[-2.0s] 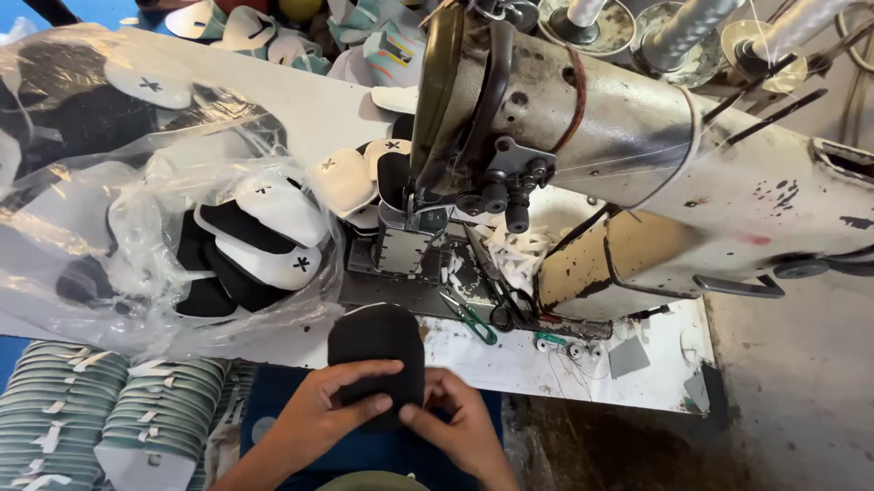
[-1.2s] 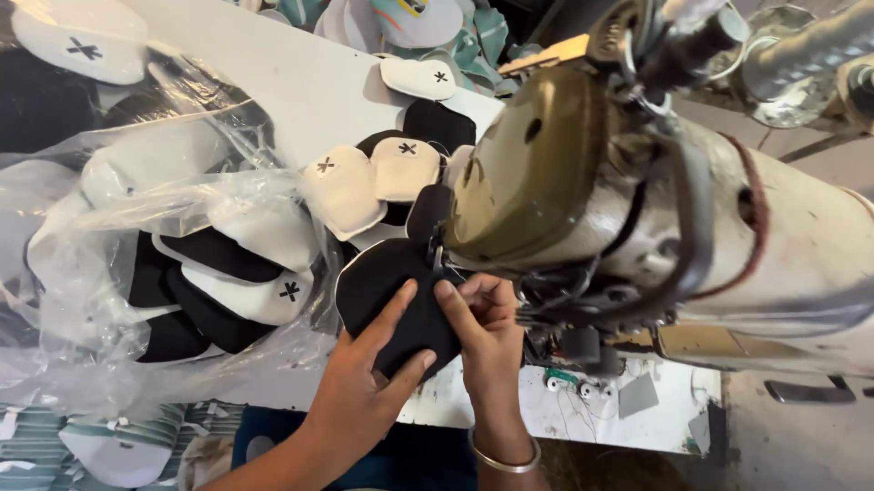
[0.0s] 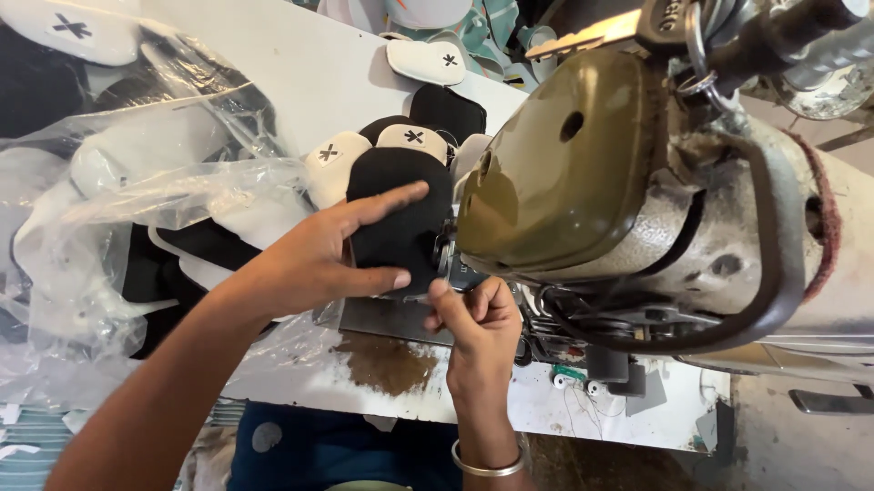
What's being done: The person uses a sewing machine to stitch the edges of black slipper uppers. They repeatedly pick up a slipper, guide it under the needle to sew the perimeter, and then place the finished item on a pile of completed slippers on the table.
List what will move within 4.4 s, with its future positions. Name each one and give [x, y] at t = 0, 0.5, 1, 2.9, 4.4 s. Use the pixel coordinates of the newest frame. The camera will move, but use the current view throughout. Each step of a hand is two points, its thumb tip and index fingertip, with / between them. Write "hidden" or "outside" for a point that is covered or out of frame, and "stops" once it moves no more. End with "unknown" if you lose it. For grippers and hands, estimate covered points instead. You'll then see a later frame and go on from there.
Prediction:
black slipper upper with white backing: [399, 221] [374, 250] [374, 283] [406, 261] [406, 261]
black slipper upper with white backing: hidden hidden hidden [389, 421] [390, 440]
left hand: [404, 287]/[429, 192] [358, 279]/[340, 235] [390, 345]/[382, 315] [302, 467]/[323, 472] outside/[421, 446]
right hand: [444, 285]/[476, 309] [442, 289]/[480, 309] [449, 289]/[476, 306] [462, 417]/[458, 383] [435, 470]/[444, 413]

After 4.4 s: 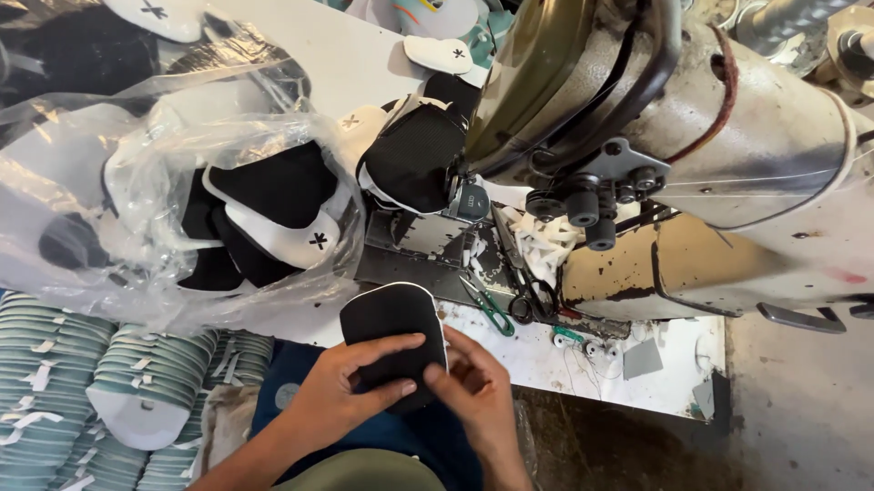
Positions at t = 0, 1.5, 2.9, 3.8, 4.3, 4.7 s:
black slipper upper with white backing: [393, 341] [412, 185] [391, 229] [436, 161] [423, 164] [423, 164]
left hand: [408, 392]/[421, 342] [410, 207]/[448, 154] [418, 266]/[416, 240] [426, 178]/[446, 166] [359, 282]/[360, 256] [242, 201]/[183, 158]
right hand: [433, 371]/[443, 327] [442, 222]/[464, 236] [450, 223]/[474, 238] [689, 293]/[706, 306] [457, 202]/[465, 193] [451, 150]/[463, 114]

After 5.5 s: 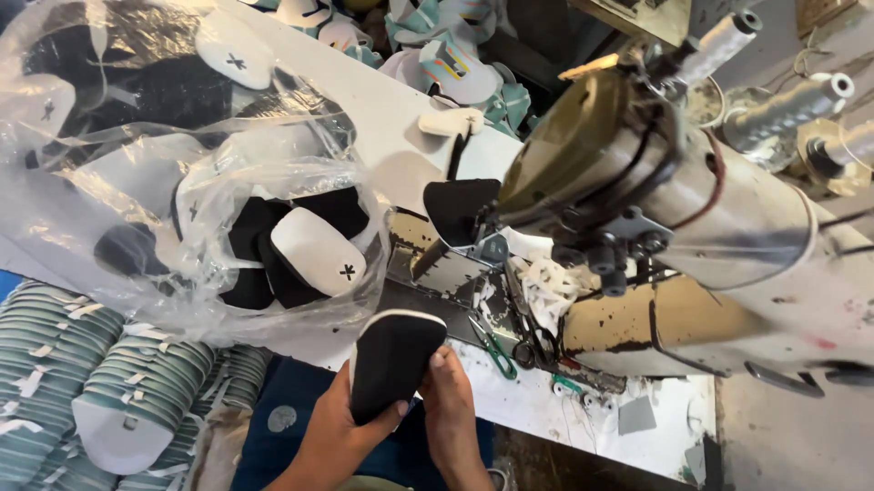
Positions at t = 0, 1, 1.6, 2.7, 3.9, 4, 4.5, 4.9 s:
black slipper upper with white backing: [393, 366] [387, 367] [425, 300] [433, 244] [416, 264] [418, 269] [431, 245] [439, 218]
left hand: [401, 403]/[385, 356] [409, 413]/[421, 383] [461, 334]/[460, 276] [448, 243]/[474, 196] [431, 290]/[428, 265] [438, 298]/[437, 275] [464, 280]/[460, 249] [468, 243]/[466, 213]
right hand: [438, 352]/[417, 343] [425, 422]/[424, 403] [472, 283]/[481, 277] [466, 260]/[490, 280] [480, 259]/[498, 281] [476, 260]/[498, 281] [482, 268]/[502, 290] [664, 313]/[700, 347]

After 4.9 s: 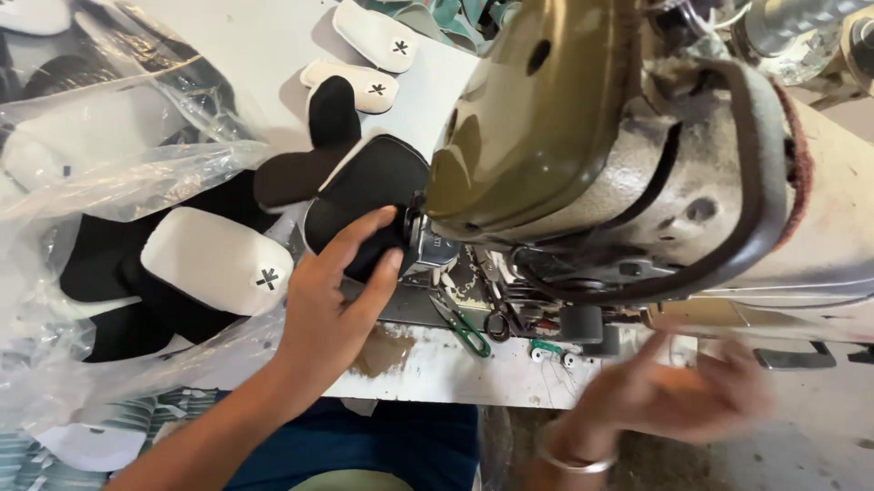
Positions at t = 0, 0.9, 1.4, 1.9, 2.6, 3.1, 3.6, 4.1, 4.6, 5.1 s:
black slipper upper with white backing: [216, 259] [169, 290] [299, 386] [332, 410] [362, 416] [371, 296] [365, 260] [376, 197] [339, 230] [354, 284]
left hand: [396, 257]/[388, 212] [174, 287]/[136, 250] [318, 444]/[323, 403] [237, 428]/[180, 379] [381, 467]/[395, 417] [399, 347]/[385, 264] [367, 321]/[389, 240] [383, 271]/[412, 179] [345, 265]/[328, 222] [374, 338]/[364, 310]
right hand: [669, 316]/[716, 358] [509, 351]/[531, 348] [357, 365]/[341, 348] [377, 404]/[360, 383] [418, 391]/[409, 370] [426, 268]/[463, 293] [411, 298]/[442, 307] [421, 270]/[450, 290] [417, 276]/[454, 295] [428, 285]/[453, 302]

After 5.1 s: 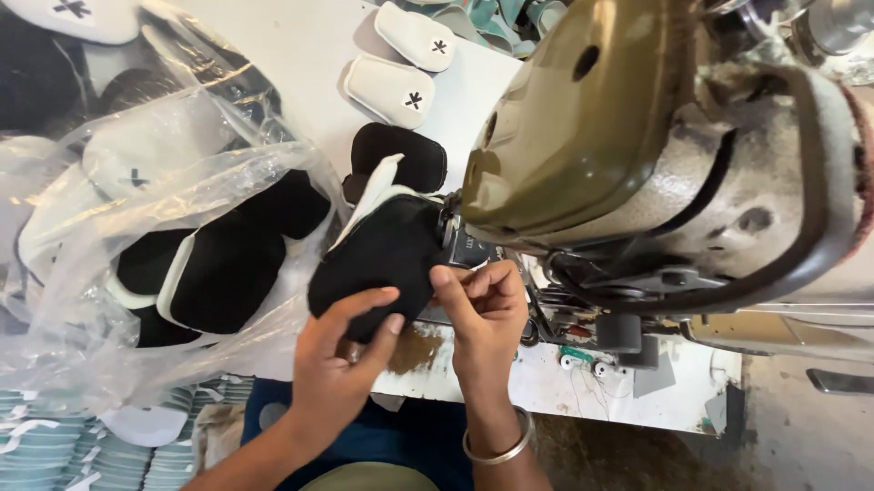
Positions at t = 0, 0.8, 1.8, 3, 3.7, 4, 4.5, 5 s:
black slipper upper with white backing: [378, 266] [391, 193] [395, 140] stops
black slipper upper with white backing: [223, 277] [223, 277] [330, 346] [399, 338] [396, 242] [396, 223] [359, 230] [366, 267]
left hand: [396, 320]/[387, 291] [419, 239]/[418, 200] [292, 387]/[294, 369] [435, 406]/[420, 326] [389, 292]/[418, 217] [387, 270]/[425, 194] [401, 283]/[371, 218] [365, 321]/[343, 282]
right hand: [451, 270]/[475, 288] [799, 340]/[825, 370] [360, 422]/[363, 377] [442, 312]/[454, 303] [428, 293]/[455, 297] [426, 275]/[456, 290] [431, 271]/[464, 289] [442, 271]/[470, 297]

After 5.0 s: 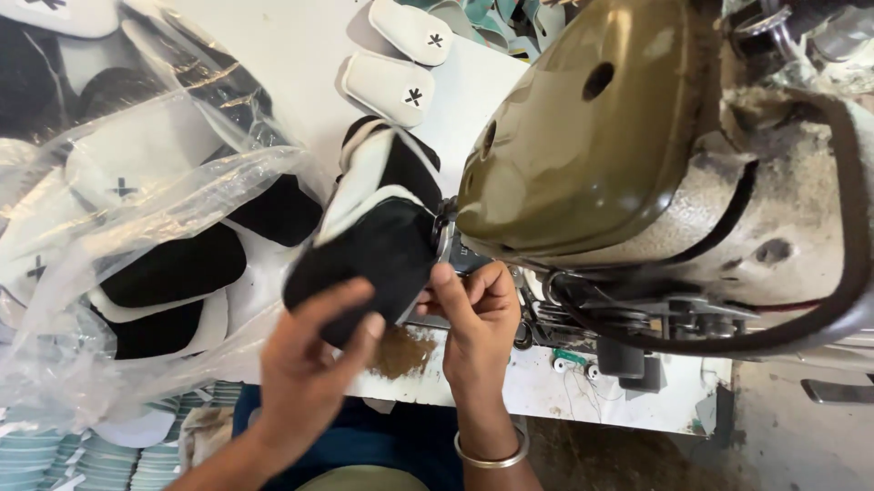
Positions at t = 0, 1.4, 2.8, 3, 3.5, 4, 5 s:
black slipper upper with white backing: [366, 266] [406, 175] stops
black slipper upper with white backing: [171, 269] [148, 270] [390, 420] [381, 430] [357, 384] [358, 388] [390, 288]
left hand: [367, 322]/[345, 282] [180, 280]/[126, 236] outside/[334, 465] [342, 457]/[372, 410] [317, 458]/[327, 392] [364, 452]/[383, 410] [414, 333]/[407, 251]

